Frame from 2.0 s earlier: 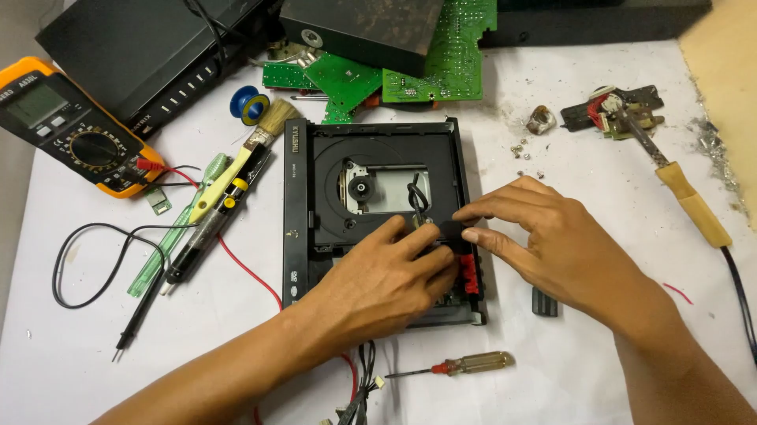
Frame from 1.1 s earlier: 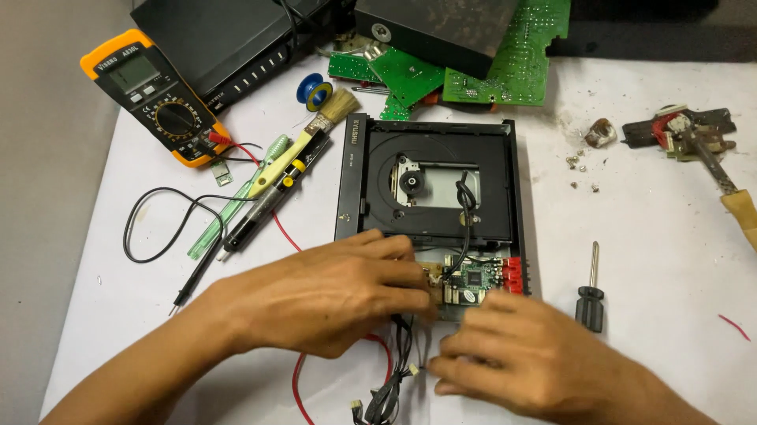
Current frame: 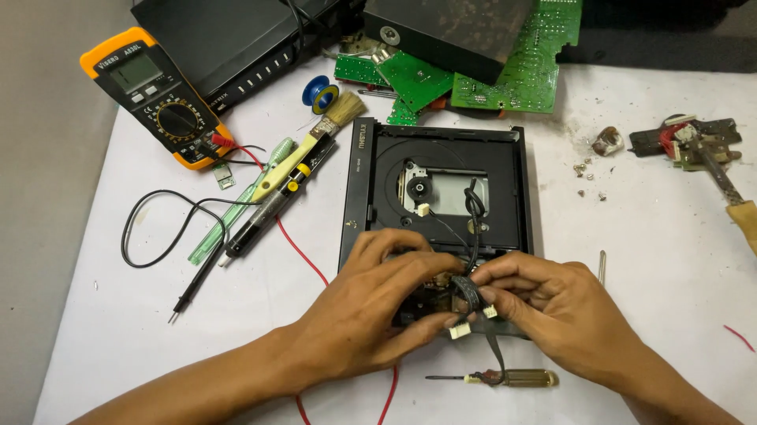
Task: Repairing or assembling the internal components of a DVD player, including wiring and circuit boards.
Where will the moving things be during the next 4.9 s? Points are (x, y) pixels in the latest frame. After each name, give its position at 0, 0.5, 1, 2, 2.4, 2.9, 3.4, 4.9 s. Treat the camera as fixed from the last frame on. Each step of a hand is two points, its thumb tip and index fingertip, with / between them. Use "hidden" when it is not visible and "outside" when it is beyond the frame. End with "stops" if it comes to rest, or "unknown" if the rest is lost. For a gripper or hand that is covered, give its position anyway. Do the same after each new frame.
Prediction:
black cable bundle with white connectors: (468, 297) (442, 280) (436, 280) (470, 285) (465, 273) (468, 265) (466, 256) (461, 270)
left hand: (453, 319)/(456, 267) (435, 279)/(455, 244) (439, 279)/(431, 265) (446, 287)/(447, 270) (441, 279)/(441, 268) (436, 269)/(448, 267) (434, 268)/(441, 270) (411, 286)/(444, 291)
right hand: (486, 296)/(471, 284) (482, 295)/(469, 283) (510, 283)/(502, 263) (504, 279)/(482, 264) (501, 320)/(484, 272) (507, 280)/(479, 275) (491, 270)/(504, 256) (473, 293)/(456, 292)

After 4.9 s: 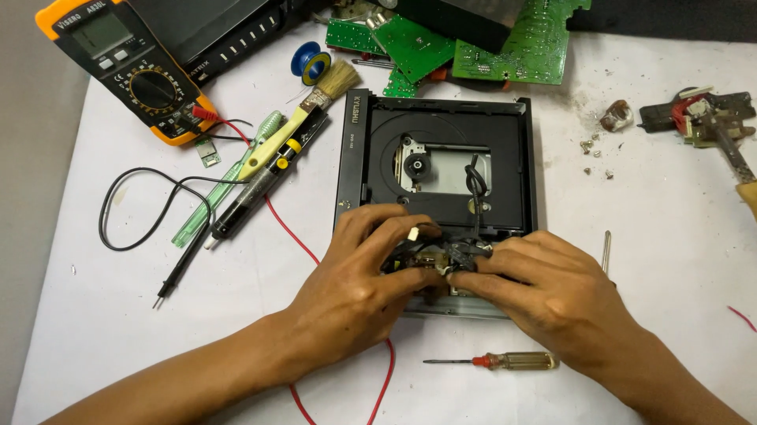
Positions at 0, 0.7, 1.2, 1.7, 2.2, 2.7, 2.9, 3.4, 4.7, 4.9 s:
black cable bundle with white connectors: (459, 253) (460, 259) (461, 258) (472, 248) (467, 258) (463, 261) (463, 260) (471, 255) (462, 272) (462, 271)
left hand: (407, 269)/(442, 274) (429, 288)/(442, 283) (425, 293)/(448, 291) (417, 289)/(464, 286) (423, 290)/(456, 290) (431, 294)/(450, 287) (434, 290)/(443, 288) (432, 282)/(458, 271) (448, 277)/(447, 252) (446, 287)/(444, 254)
right hand: (472, 276)/(454, 275) (476, 290)/(456, 282) (493, 295)/(460, 282) (506, 284)/(474, 272) (484, 296)/(484, 274) (488, 297)/(480, 272) (485, 296)/(480, 276) (503, 290)/(496, 266) (488, 328)/(468, 294) (490, 305)/(466, 291)

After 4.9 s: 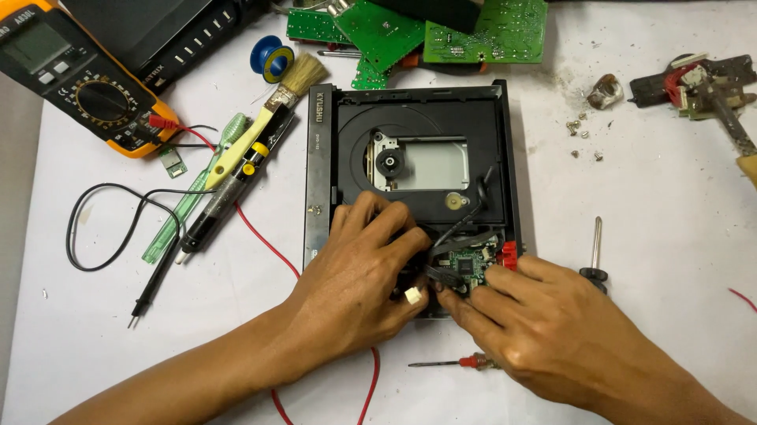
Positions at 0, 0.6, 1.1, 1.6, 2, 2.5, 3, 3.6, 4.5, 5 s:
black cable bundle with white connectors: (440, 272) (437, 273) (440, 270) (439, 271) (441, 270) (441, 273) (438, 275) (436, 269) (431, 263) (423, 270)
left hand: (425, 289)/(420, 255) (417, 287)/(414, 258) (417, 285)/(412, 260) (417, 287)/(413, 260) (418, 289)/(411, 261) (416, 284)/(411, 259) (415, 286)/(411, 260) (420, 281)/(412, 257) (413, 279)/(410, 258) (381, 294)/(401, 283)
right hand: (470, 307)/(445, 293) (547, 260)/(522, 242) (503, 256)/(505, 228) (494, 271)/(489, 238) (497, 283)/(485, 257) (489, 283)/(484, 267) (497, 290)/(481, 265) (495, 241)/(482, 221) (469, 245)/(458, 234) (463, 243)/(445, 230)

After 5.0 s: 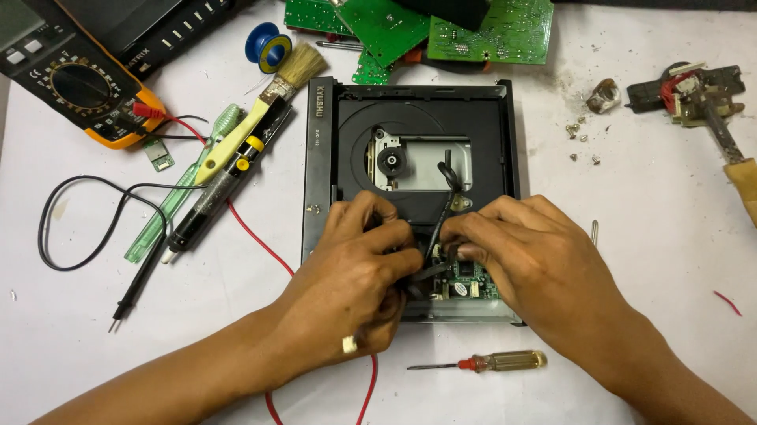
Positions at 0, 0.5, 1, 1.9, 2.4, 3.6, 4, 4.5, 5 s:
left hand: (383, 295)/(404, 284) (381, 303)/(405, 285) (383, 307)/(395, 288) (383, 305)/(395, 287) (390, 322)/(409, 267) (383, 318)/(398, 290) (378, 320)/(396, 285) (379, 303)/(405, 274) (380, 295)/(405, 271)
right hand: (466, 244)/(449, 231) (474, 251)/(442, 239) (464, 257)/(441, 241) (464, 253)/(446, 243) (464, 264)/(451, 249) (463, 257)/(453, 245) (486, 245)/(473, 231) (459, 262)/(447, 246) (462, 262)/(447, 243)

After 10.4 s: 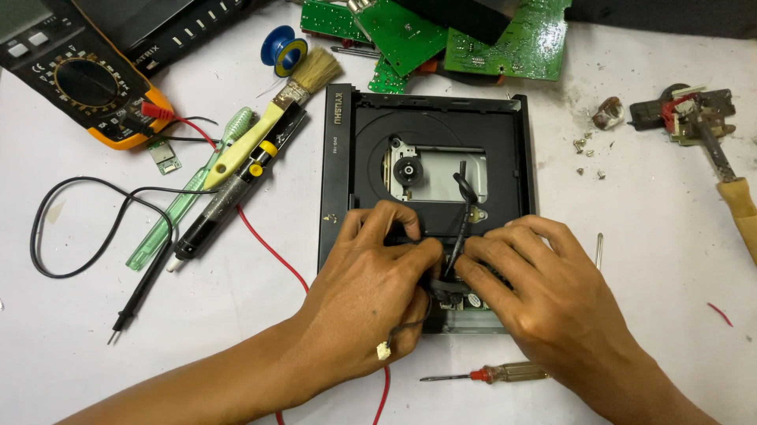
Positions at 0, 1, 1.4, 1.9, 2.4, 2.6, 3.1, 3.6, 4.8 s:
black cable bundle with white connectors: (445, 286) (450, 282) (449, 289) (449, 284) (449, 284) (448, 280) (460, 273) (458, 273) (455, 269)
left hand: (393, 314)/(419, 289) (392, 317)/(420, 288) (400, 285)/(419, 286) (401, 295)/(412, 295) (432, 313)/(441, 284) (463, 283)/(443, 283) (451, 279)/(440, 275) (451, 278)/(436, 281) (454, 275)/(442, 277)
right hand: (477, 261)/(463, 260) (493, 275)/(486, 262) (485, 286)/(476, 272) (481, 282)/(468, 265) (473, 281)/(465, 268) (468, 279)/(466, 266) (480, 291)/(470, 253) (475, 285)/(471, 252) (516, 248)/(508, 232)

